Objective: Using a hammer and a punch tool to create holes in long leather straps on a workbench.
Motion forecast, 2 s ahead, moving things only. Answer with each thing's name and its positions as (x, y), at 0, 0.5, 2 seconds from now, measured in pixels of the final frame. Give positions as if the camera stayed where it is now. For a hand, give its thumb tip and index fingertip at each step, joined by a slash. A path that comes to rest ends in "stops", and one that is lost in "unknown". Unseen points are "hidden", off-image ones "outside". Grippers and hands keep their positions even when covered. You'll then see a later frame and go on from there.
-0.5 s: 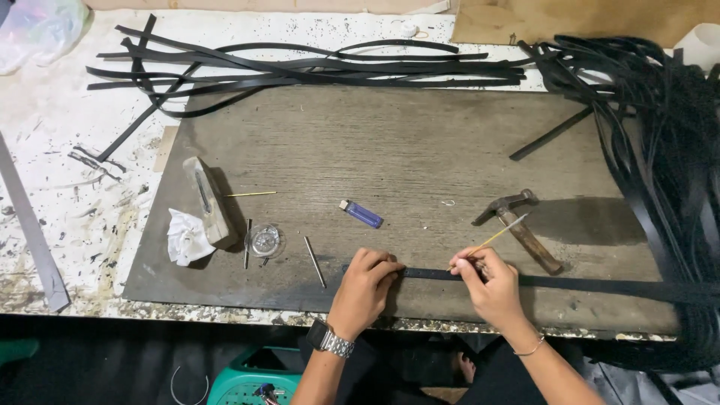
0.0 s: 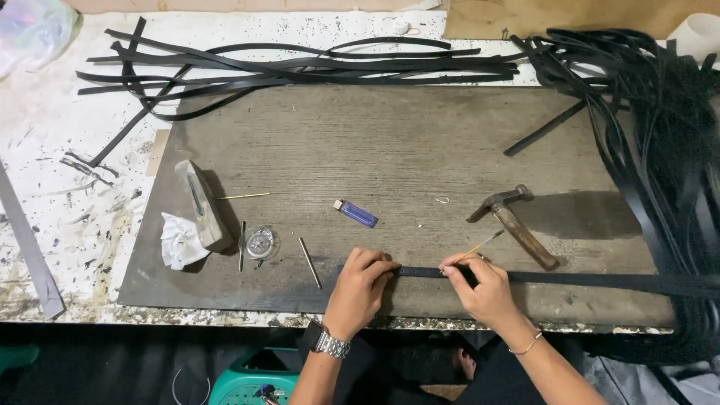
thin wooden stick tool with gray tip: (474, 250) (504, 246) (500, 274)
right hand: (447, 270)/(445, 270) (471, 265)/(466, 264) (477, 276)/(471, 272)

